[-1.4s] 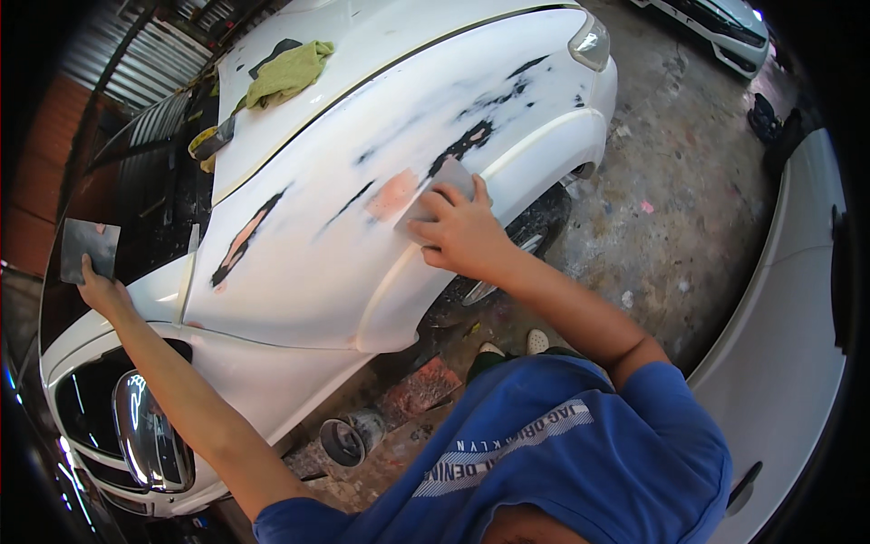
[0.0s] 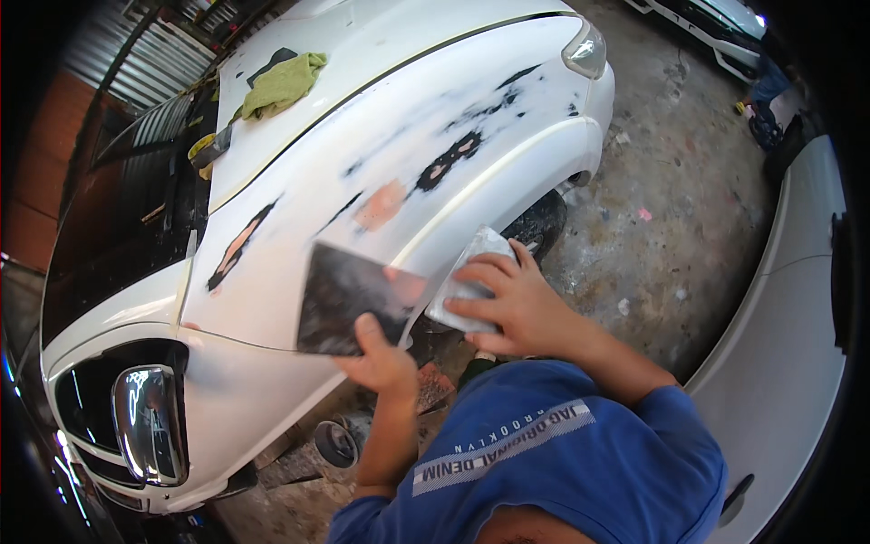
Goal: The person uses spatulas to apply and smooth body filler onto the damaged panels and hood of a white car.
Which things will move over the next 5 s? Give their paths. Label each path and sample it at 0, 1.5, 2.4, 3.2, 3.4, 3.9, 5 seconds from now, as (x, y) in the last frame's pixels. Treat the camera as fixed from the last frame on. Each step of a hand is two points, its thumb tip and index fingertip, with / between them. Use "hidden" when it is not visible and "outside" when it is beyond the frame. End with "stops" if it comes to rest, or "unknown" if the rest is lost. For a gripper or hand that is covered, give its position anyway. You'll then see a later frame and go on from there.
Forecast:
dark metal filler spatula: (356, 302) (399, 313) (415, 303) (373, 217) (363, 173) (291, 192) (312, 246)
light silver filler spatula: (470, 282) (470, 159) (490, 156) (487, 166) (413, 202) (393, 164) (480, 140)
left hand: (365, 313)/(330, 294) (398, 330)/(377, 307) (414, 320)/(397, 296) (366, 239)/(353, 212) (356, 187)/(355, 165) (296, 210)/(282, 176) (314, 258)/(276, 231)
right hand: (477, 331)/(453, 299) (462, 200)/(451, 173) (483, 193)/(471, 164) (484, 193)/(472, 160) (437, 271)/(398, 206) (397, 236)/(363, 189) (474, 180)/(460, 151)

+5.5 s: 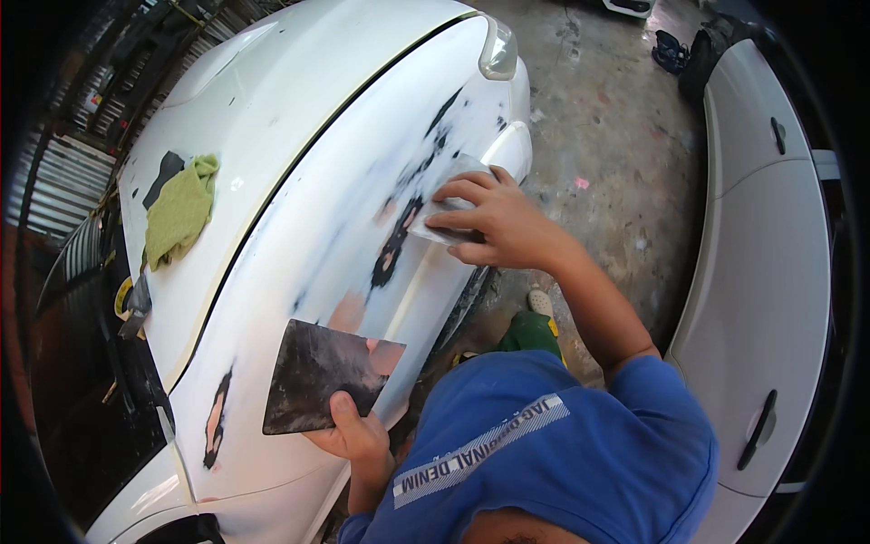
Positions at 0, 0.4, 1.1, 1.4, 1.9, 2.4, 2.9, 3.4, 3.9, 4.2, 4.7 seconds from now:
dark metal filler spatula: (329, 377) (346, 338) (423, 328) (434, 311) (442, 299) (455, 293) (452, 299) (456, 282) (500, 194) (483, 203) (430, 243)
light silver filler spatula: (453, 201) (484, 157) (474, 153) (478, 154) (486, 132) (490, 135) (479, 121) (481, 113) (583, 180) (572, 146) (528, 188)
left hand: (336, 389)/(281, 359) (355, 357)/(299, 347) (440, 341)/(381, 346) (453, 324)/(396, 326) (461, 313)/(405, 316) (473, 305)/(416, 303) (471, 313)/(418, 308) (474, 296)/(422, 289) (505, 204)/(482, 193) (491, 216)/(459, 206) (456, 246)/(388, 245)
right hand: (464, 250)/(439, 224) (486, 197)/(468, 167) (480, 194)/(457, 167) (485, 192)/(464, 168) (489, 170)/(469, 145) (494, 170)/(474, 146) (484, 156)/(465, 130) (484, 150)/(465, 126) (614, 220)/(577, 183) (584, 195)/(559, 168) (557, 229)/(522, 205)

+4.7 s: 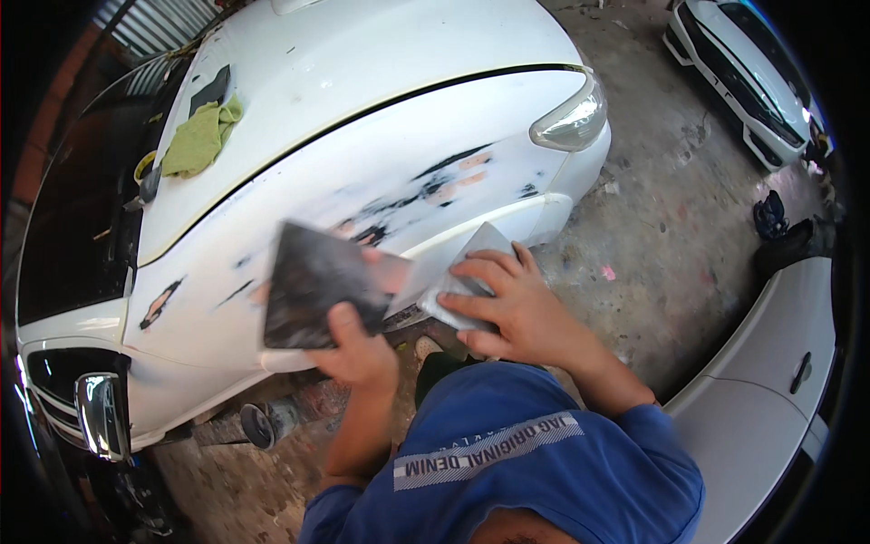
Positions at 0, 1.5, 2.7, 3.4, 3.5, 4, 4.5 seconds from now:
dark metal filler spatula: (329, 288) (324, 308) (423, 213) (395, 220) (358, 248) (186, 344) (154, 342)
light silver filler spatula: (470, 279) (452, 207) (644, 240) (638, 238) (619, 229) (427, 181) (302, 180)
left hand: (343, 304)/(301, 271) (324, 321)/(308, 285) (409, 234)/(405, 230) (379, 241)/(381, 218) (345, 260)/(347, 224) (177, 365)/(169, 337) (151, 346)/(145, 328)
right hand: (472, 330)/(451, 292) (446, 244)/(453, 190) (691, 269)/(669, 218) (681, 257)/(660, 213) (681, 246)/(647, 194) (448, 241)/(422, 165) (299, 231)/(290, 192)

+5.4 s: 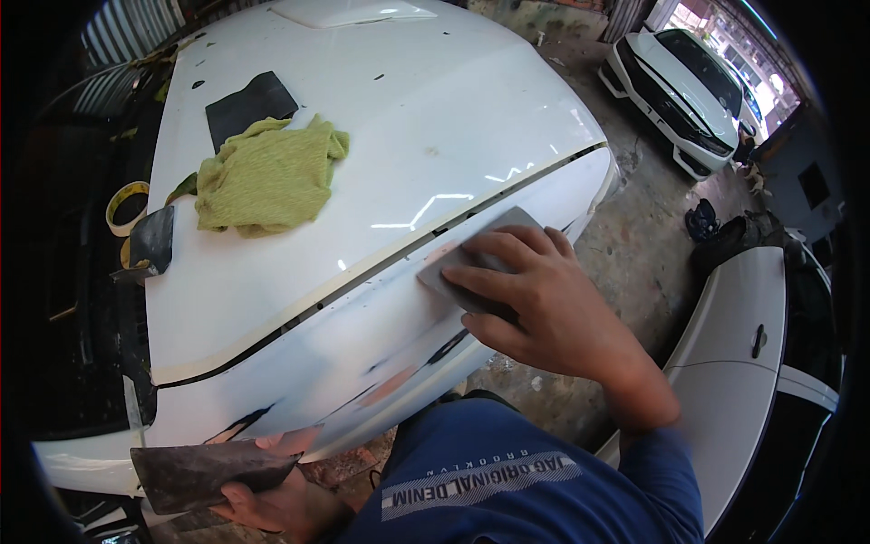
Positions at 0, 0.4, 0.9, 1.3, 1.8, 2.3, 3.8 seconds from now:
dark metal filler spatula: (220, 472) (220, 472) (228, 467) (223, 459) (233, 457) (262, 443) (91, 492)
light silver filler spatula: (478, 258) (474, 267) (478, 255) (500, 246) (498, 234) (500, 230) (542, 280)
left hand: (234, 475)/(186, 447) (229, 480)/(182, 452) (253, 473)/(187, 446) (229, 472)/(186, 440) (251, 462)/(190, 454) (264, 466)/(213, 421) (110, 530)/(73, 462)
right hand: (483, 320)/(461, 272) (471, 325)/(455, 280) (475, 317)/(458, 271) (499, 304)/(482, 254) (505, 289)/(482, 236) (507, 285)/(486, 236) (529, 348)/(507, 294)

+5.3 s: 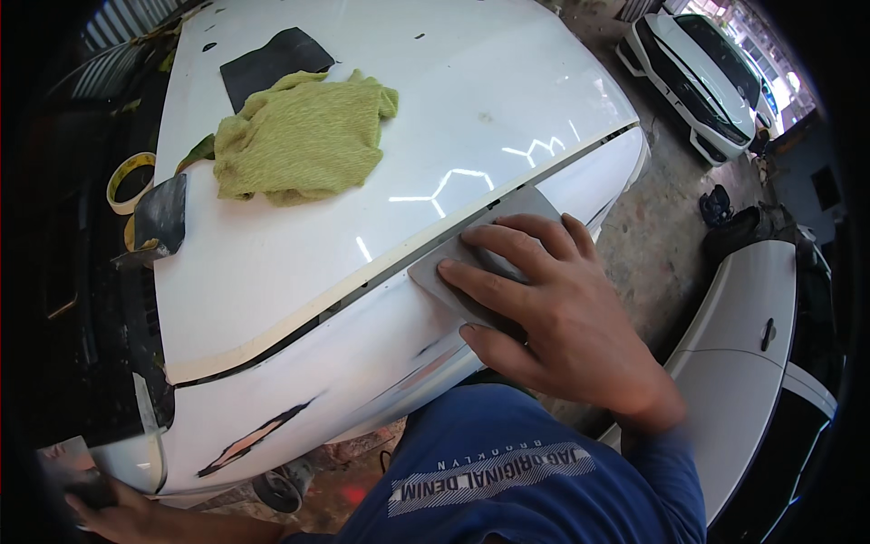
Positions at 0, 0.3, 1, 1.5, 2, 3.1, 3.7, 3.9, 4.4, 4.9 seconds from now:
dark metal filler spatula: (73, 471) (73, 470) (72, 468) (71, 469) (73, 467) (69, 467) (68, 464) (71, 464) (70, 452) (70, 438)
light silver filler spatula: (485, 257) (483, 257) (492, 265) (487, 261) (482, 257) (511, 237) (516, 251) (522, 254) (681, 210) (580, 256)

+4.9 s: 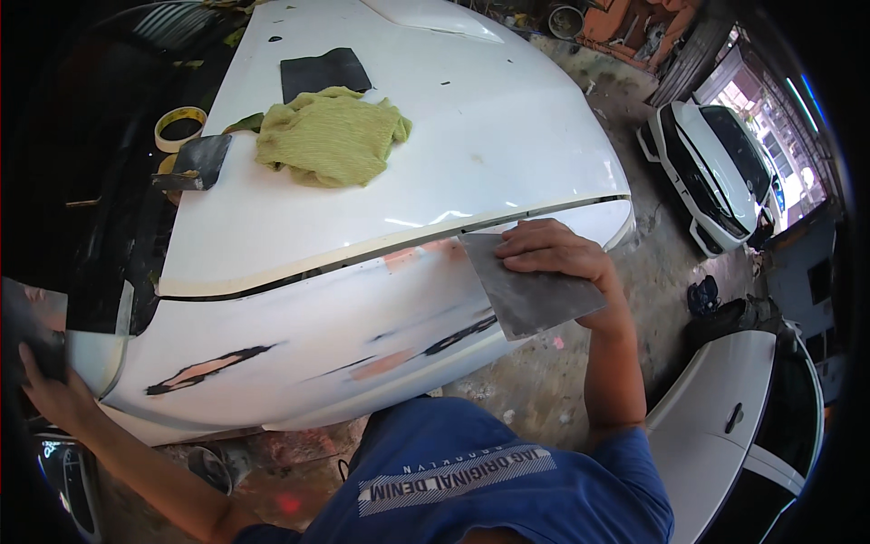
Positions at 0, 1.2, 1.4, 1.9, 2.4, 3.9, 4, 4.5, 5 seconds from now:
dark metal filler spatula: (35, 326) (37, 324) (136, 345) (538, 411) (600, 386) (619, 388) (624, 387) (592, 399) (70, 407)
light silver filler spatula: (530, 282) (571, 254) (572, 252) (610, 355) (608, 425) (641, 423) (643, 424) (613, 418) (594, 411)
right hand: (532, 299)/(509, 265) (587, 284)/(566, 229) (602, 256)/(578, 221) (623, 356)/(607, 326) (592, 435)/(614, 421) (625, 438)/(634, 429) (628, 438)/(636, 430) (618, 432)/(616, 407) (655, 417)/(618, 376)

